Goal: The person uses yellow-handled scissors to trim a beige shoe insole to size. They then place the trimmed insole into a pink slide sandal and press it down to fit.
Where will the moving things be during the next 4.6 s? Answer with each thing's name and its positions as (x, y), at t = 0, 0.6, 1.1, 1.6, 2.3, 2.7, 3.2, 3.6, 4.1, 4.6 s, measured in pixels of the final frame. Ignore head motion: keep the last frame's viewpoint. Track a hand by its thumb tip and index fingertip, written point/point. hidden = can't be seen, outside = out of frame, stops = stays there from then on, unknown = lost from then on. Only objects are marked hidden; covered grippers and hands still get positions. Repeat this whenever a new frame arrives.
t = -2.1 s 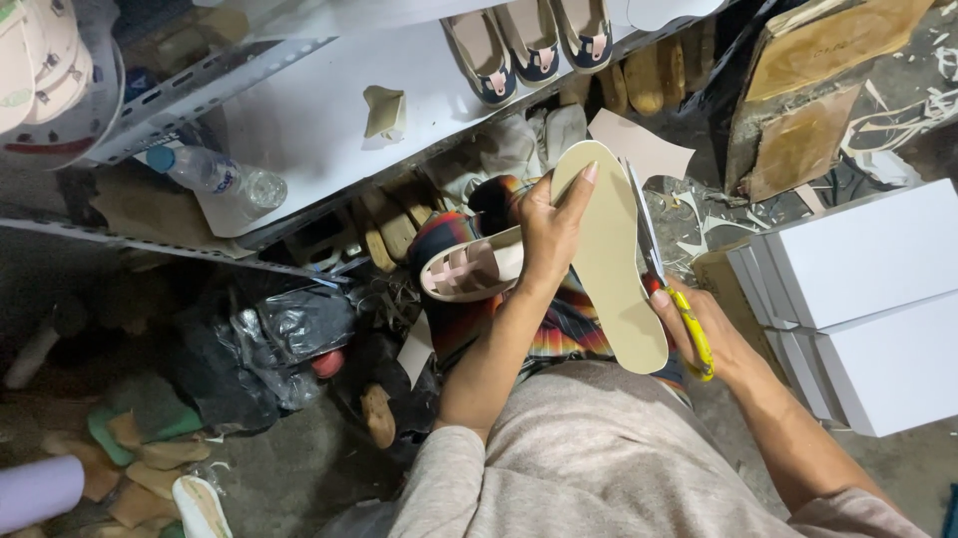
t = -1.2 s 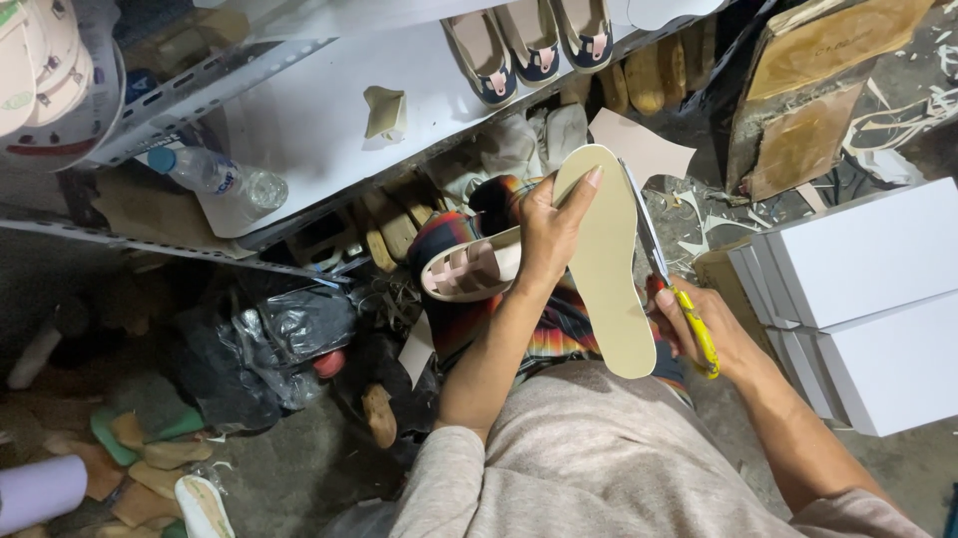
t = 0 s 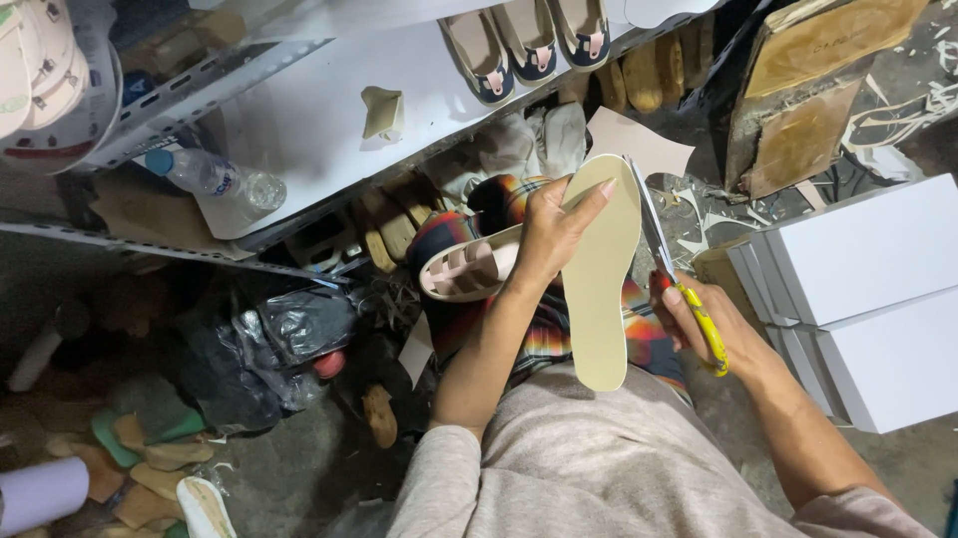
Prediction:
beige shoe insole: (597, 269) (593, 275) (578, 280) (574, 282) (558, 282) (569, 289) (542, 234) (512, 208) (508, 212) (506, 214)
yellow-handled scissors: (671, 276) (672, 274) (675, 274) (675, 274) (682, 278) (696, 228) (698, 175) (669, 201) (634, 254) (632, 252)
left hand: (621, 184)/(606, 205) (625, 190)/(610, 207) (626, 200)/(610, 216) (625, 200)/(610, 214) (608, 210)/(613, 212) (632, 224)/(618, 232) (551, 203)/(576, 187) (605, 180)/(617, 200) (597, 169)/(610, 192) (599, 171)/(607, 185)
right hand: (666, 286)/(669, 320) (668, 284)/(674, 318) (667, 289)/(674, 321) (669, 291)/(675, 323) (681, 301)/(697, 325) (659, 253)/(662, 277) (644, 198)/(643, 220) (635, 219)/(633, 248) (627, 274)/(614, 294) (621, 269)/(616, 294)

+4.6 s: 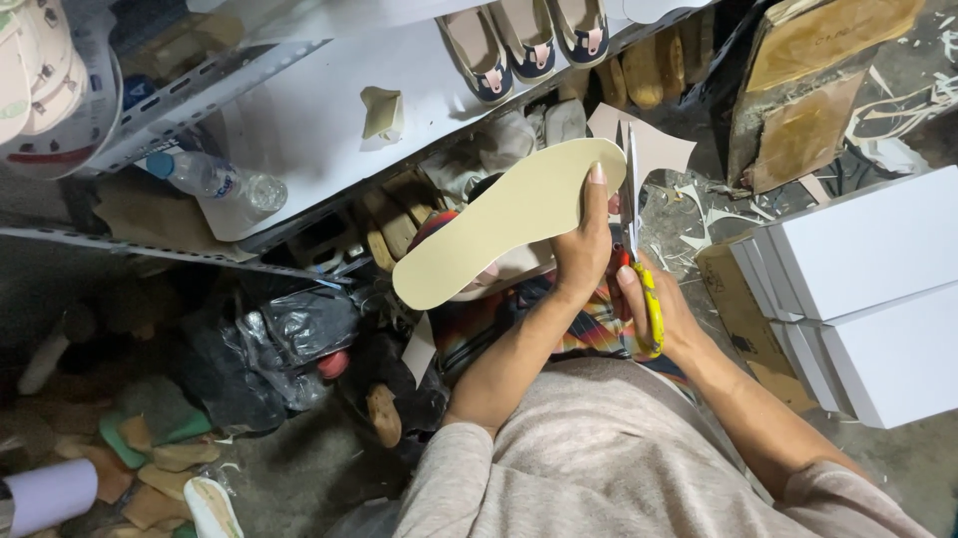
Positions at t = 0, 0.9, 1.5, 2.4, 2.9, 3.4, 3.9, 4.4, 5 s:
beige shoe insole: (506, 214) (505, 214) (490, 207) (478, 199) (474, 191) (474, 182) (474, 167) (526, 145) (563, 176)
yellow-handled scissors: (633, 250) (637, 253) (633, 257) (636, 260) (644, 263) (649, 268) (657, 272) (673, 214) (651, 235)
left hand: (599, 169)/(607, 183) (593, 174)/(614, 199) (596, 175)/(607, 198) (585, 164)/(593, 180) (596, 175)/(604, 190) (598, 185)/(605, 194) (598, 187)/(605, 195) (619, 247)/(609, 254) (558, 135)/(559, 152)
right hand: (622, 267)/(617, 292) (631, 266)/(609, 289) (630, 274)/(615, 297) (633, 278)/(629, 303) (642, 277)/(639, 307) (646, 280)/(651, 317) (654, 283)/(665, 318) (642, 239)/(648, 259) (615, 267)/(627, 276)

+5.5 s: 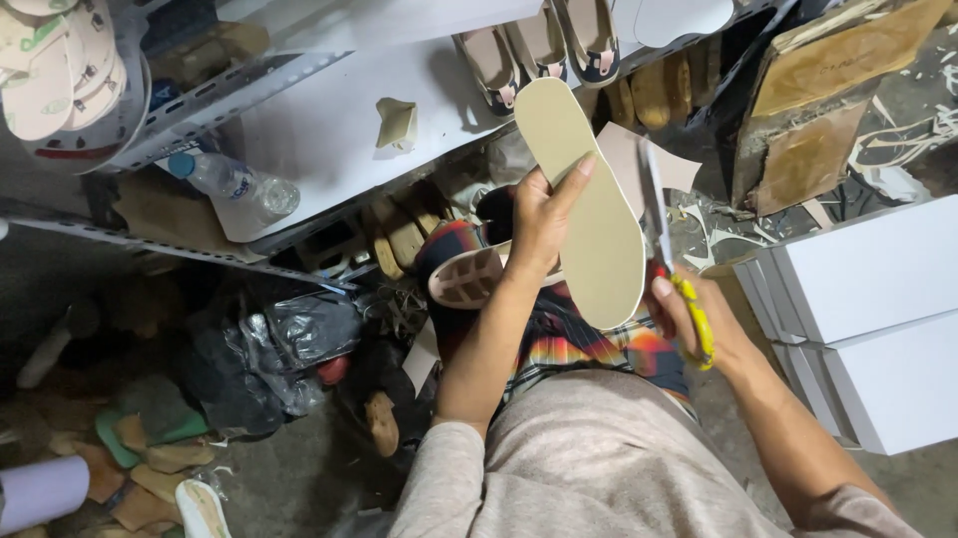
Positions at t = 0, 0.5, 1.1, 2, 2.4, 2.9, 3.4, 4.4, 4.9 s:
beige shoe insole: (587, 205) (582, 193) (599, 204) (585, 183) (589, 180) (590, 182) (588, 182) (595, 189) (593, 192)
yellow-handled scissors: (668, 265) (665, 287) (674, 258) (691, 268) (677, 286) (678, 285) (679, 287) (674, 283) (666, 279)
left hand: (595, 154)/(588, 167) (594, 148)/(585, 169) (606, 161)/(601, 183) (622, 183)/(610, 181) (624, 187)/(613, 175) (629, 188)/(615, 181) (627, 189)/(613, 182) (636, 198)/(620, 189) (633, 203)/(621, 194)
right hand: (655, 282)/(650, 312) (659, 314)/(676, 338) (642, 282)/(651, 312) (678, 286)/(671, 314) (673, 306)/(679, 332) (673, 306)/(684, 335) (675, 302)/(690, 332) (671, 297)/(676, 327) (660, 294)/(673, 321)

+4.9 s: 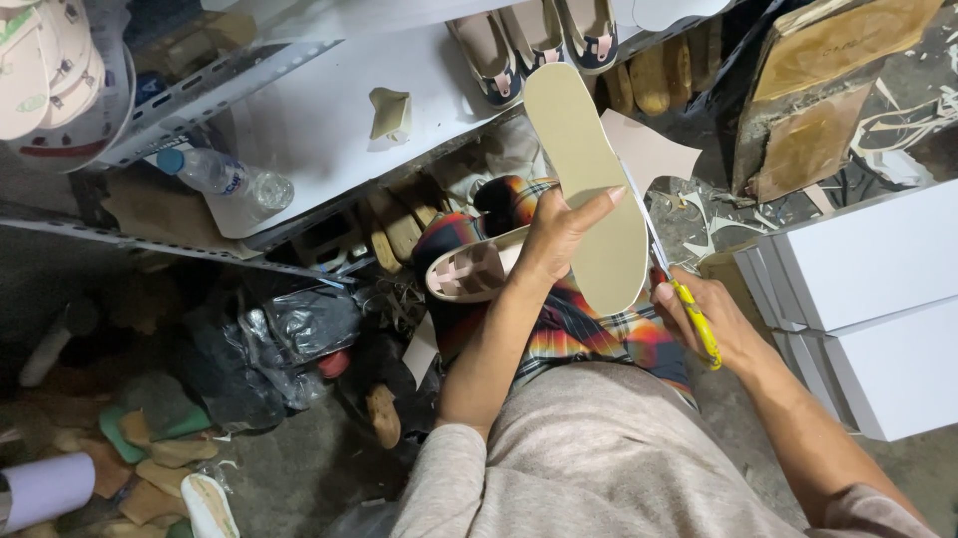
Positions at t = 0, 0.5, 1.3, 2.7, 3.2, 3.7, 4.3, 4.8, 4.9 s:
beige shoe insole: (590, 184) (598, 199) (609, 218) (612, 231) (612, 235) (620, 239) (604, 249) (613, 254) (615, 254)
yellow-handled scissors: (665, 271) (683, 256) (670, 273) (664, 268) (663, 263) (698, 238) (669, 261) (661, 271) (662, 271)
left hand: (631, 195)/(618, 186) (600, 186)/(596, 191) (618, 169)/(615, 180) (621, 186)/(618, 197) (623, 189)/(618, 201) (621, 198)/(617, 215) (592, 157)/(588, 178) (607, 168)/(607, 178) (608, 169)/(608, 179)
right hand: (658, 286)/(672, 313) (656, 284)/(665, 299) (660, 296)/(671, 315) (648, 283)/(663, 301) (646, 283)/(661, 297) (676, 260)/(664, 294) (657, 280)/(652, 307) (654, 297)/(662, 298) (656, 298)/(664, 298)

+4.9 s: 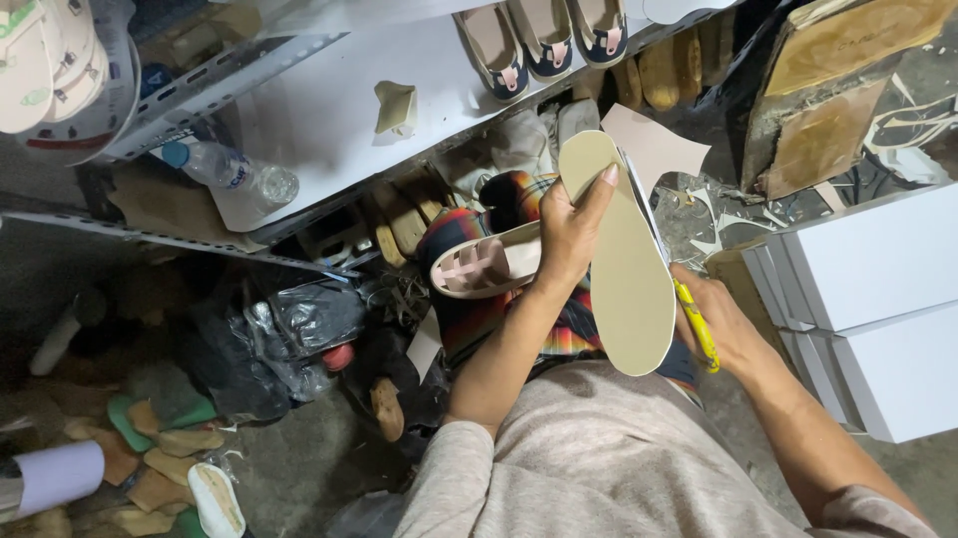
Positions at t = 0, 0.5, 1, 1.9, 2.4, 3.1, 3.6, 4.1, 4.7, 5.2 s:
beige shoe insole: (623, 253) (622, 251) (623, 252) (623, 253) (624, 256) (622, 264) (618, 260) (608, 239) (587, 248) (568, 220)
yellow-handled scissors: (669, 269) (670, 269) (671, 270) (671, 271) (667, 270) (677, 254) (684, 260) (703, 239) (693, 210) (667, 170)
left hand: (617, 166)/(616, 176) (615, 166)/(614, 172) (615, 168)/(613, 174) (615, 168)/(613, 177) (612, 169)/(612, 181) (624, 187)/(621, 188) (613, 165)/(614, 179) (533, 148)/(544, 163) (523, 225)/(531, 217) (502, 223)/(509, 221)
right hand: (663, 296)/(671, 297) (661, 297)/(671, 299) (660, 300)/(668, 299) (666, 300)/(677, 304) (660, 301)/(670, 300) (666, 270)/(673, 292) (664, 279)/(662, 303) (660, 285)/(683, 282) (660, 253)/(678, 245) (651, 210)/(647, 201)

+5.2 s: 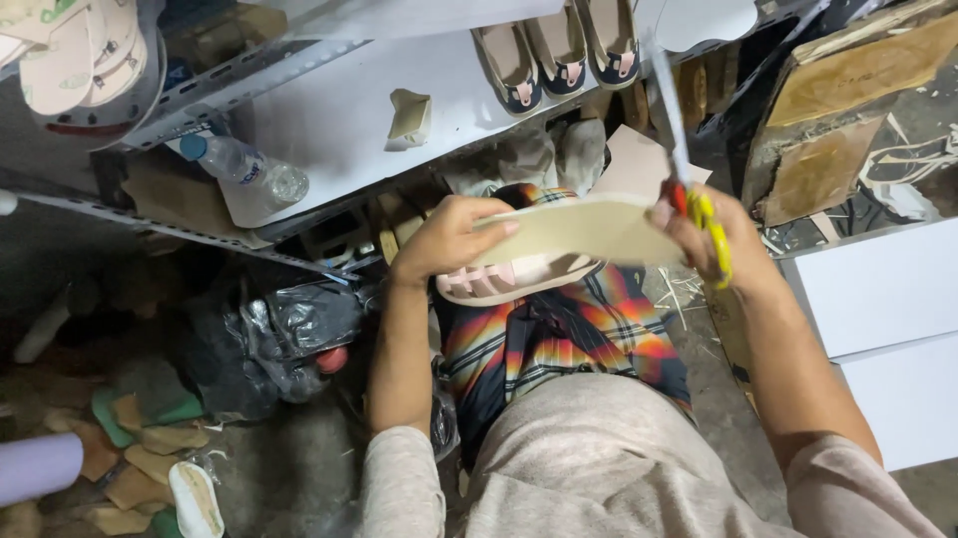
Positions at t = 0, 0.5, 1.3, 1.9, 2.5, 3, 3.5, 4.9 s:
beige shoe insole: (581, 229) (528, 147) (507, 153) (517, 172) (546, 210) (641, 185) (581, 235) (538, 253)
yellow-handled scissors: (686, 182) (706, 43) outside (639, 35) (639, 35) hidden hidden hidden
left hand: (517, 228)/(523, 227) (501, 215)/(504, 205) (494, 214)/(494, 206) (560, 223)/(544, 210) (474, 230)/(476, 238) (423, 254)/(427, 246) (450, 271)/(443, 261) (442, 275)/(441, 264)
right hand: (663, 222)/(658, 214) (692, 84)/(712, 67) (667, 10)/outside (541, 190)/(534, 156) (538, 256)/(526, 197) (611, 243)/(627, 234) (556, 261)/(570, 271) (521, 279)/(520, 275)

